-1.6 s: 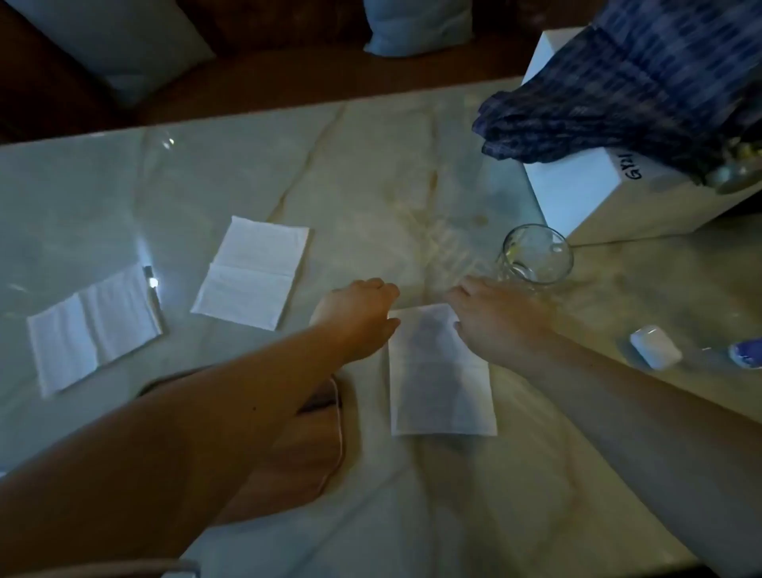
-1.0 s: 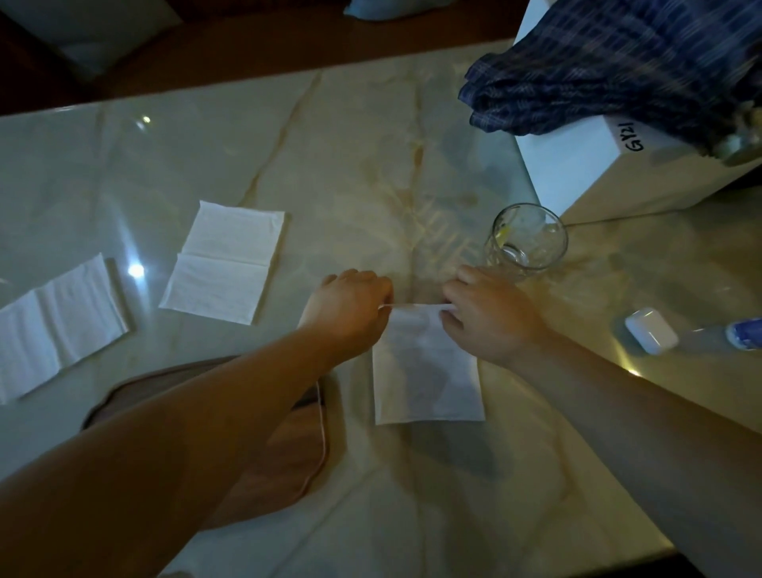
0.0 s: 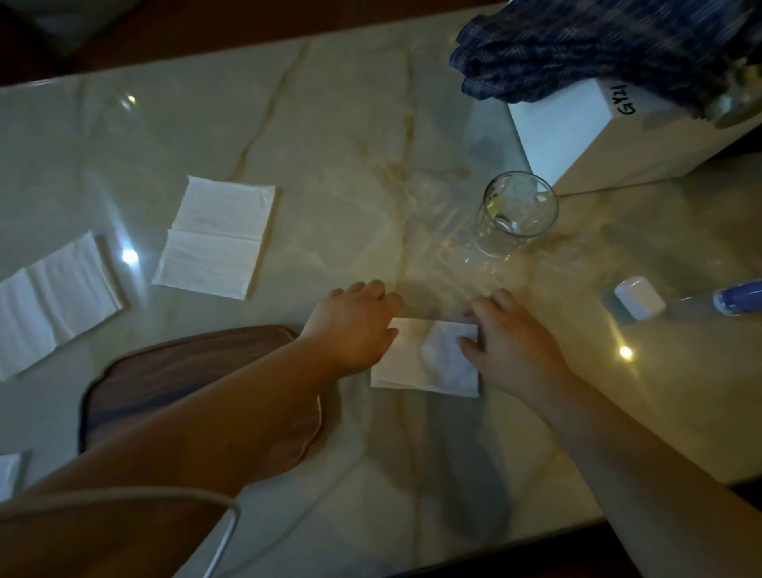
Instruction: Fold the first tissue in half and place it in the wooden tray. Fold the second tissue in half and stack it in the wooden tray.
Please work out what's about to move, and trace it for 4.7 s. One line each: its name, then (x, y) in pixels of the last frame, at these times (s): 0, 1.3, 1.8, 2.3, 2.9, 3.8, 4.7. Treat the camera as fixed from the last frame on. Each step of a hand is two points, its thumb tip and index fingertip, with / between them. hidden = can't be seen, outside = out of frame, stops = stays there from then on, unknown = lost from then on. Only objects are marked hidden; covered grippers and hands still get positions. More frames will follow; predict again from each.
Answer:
white tissue: (426, 356) (254, 392) (261, 397) (263, 419) stops
white tissue: (215, 237) (215, 237) (215, 237) (215, 237) (239, 251) (210, 262) (201, 267)
left hand: (399, 325)/(395, 305) (156, 384)/(147, 371) (148, 385)/(151, 369) (110, 277)/(113, 264) (202, 180)/(209, 156) (140, 266)/(161, 262) (162, 240)/(158, 237)
right hand: (461, 341)/(466, 319) (230, 382)/(227, 366) (230, 381)/(228, 357) (230, 282)/(240, 262) (263, 201)/(274, 182) (218, 284)/(211, 275) (228, 251)/(227, 250)

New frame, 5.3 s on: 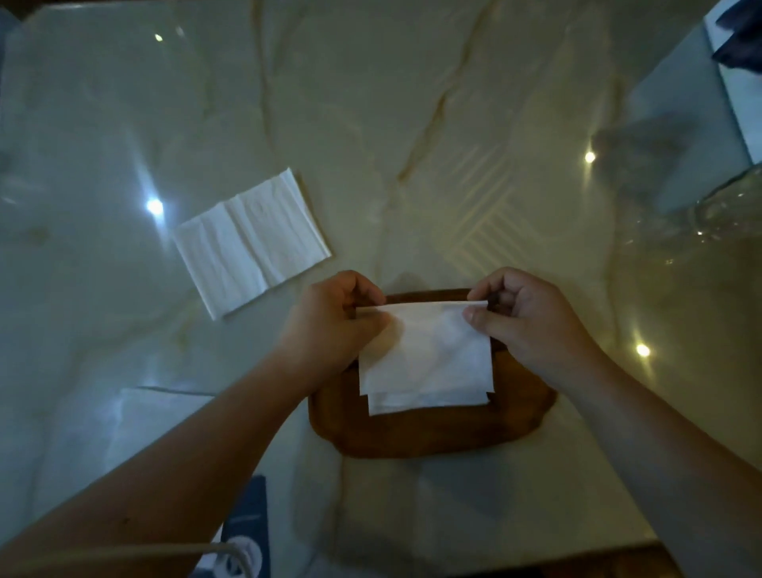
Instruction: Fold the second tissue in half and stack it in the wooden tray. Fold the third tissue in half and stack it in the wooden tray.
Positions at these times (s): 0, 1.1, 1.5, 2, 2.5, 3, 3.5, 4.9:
white tissue: (425, 348) (420, 365) stops
white tissue: (252, 243) (252, 243) (252, 243) (252, 243) (263, 244) (267, 246) (268, 266) (272, 292)
left hand: (383, 314)/(382, 306) (376, 313)/(381, 312) (379, 317)/(382, 316) (369, 310)/(361, 303) (184, 230)/(174, 212) (180, 245)/(174, 253) (222, 292)/(205, 304) (227, 270)/(223, 270)
right hand: (463, 311)/(469, 304) (463, 338)/(467, 328) (465, 337)/(469, 329) (448, 320)/(456, 309) (312, 254)/(331, 249) (307, 233)/(317, 234) (280, 213)/(290, 213) (300, 259)/(308, 259)

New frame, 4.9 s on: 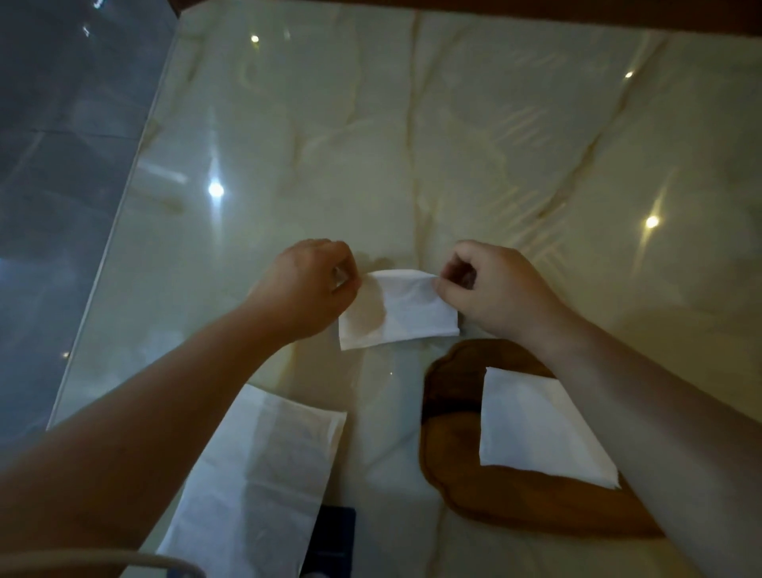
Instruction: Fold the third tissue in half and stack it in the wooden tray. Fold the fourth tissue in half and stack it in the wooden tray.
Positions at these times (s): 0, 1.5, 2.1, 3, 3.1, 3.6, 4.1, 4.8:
white tissue: (398, 309) (584, 450) (516, 451) stops
white tissue: (258, 486) (258, 486) (258, 486) (254, 479) (274, 446) (304, 392) (317, 405) (322, 400)
left hand: (357, 277)/(352, 276) (501, 382)/(510, 379) (434, 382)/(431, 363) (257, 372)/(252, 367) (262, 350)/(257, 345) (280, 329)/(283, 322) (309, 439)/(312, 410) (302, 355)/(296, 340)
right hand: (436, 281)/(444, 283) (601, 410)/(603, 396) (526, 422)/(534, 401) (327, 378)/(338, 376) (343, 349)/(348, 346) (368, 321)/(357, 300) (365, 446)/(373, 421) (366, 351)/(374, 348)

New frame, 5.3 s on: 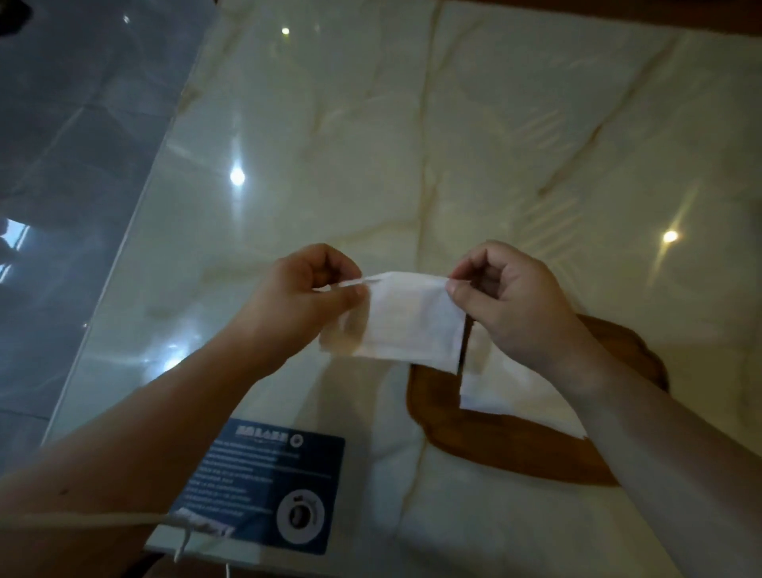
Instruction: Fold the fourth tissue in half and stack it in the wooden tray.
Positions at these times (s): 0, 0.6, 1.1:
white tissue: (399, 319) (531, 382) (528, 378)
left hand: (361, 291)/(359, 282) (494, 329)/(502, 329) (491, 328)/(496, 326)
right hand: (447, 282)/(452, 283) (587, 355)/(594, 355) (581, 356)/(584, 354)

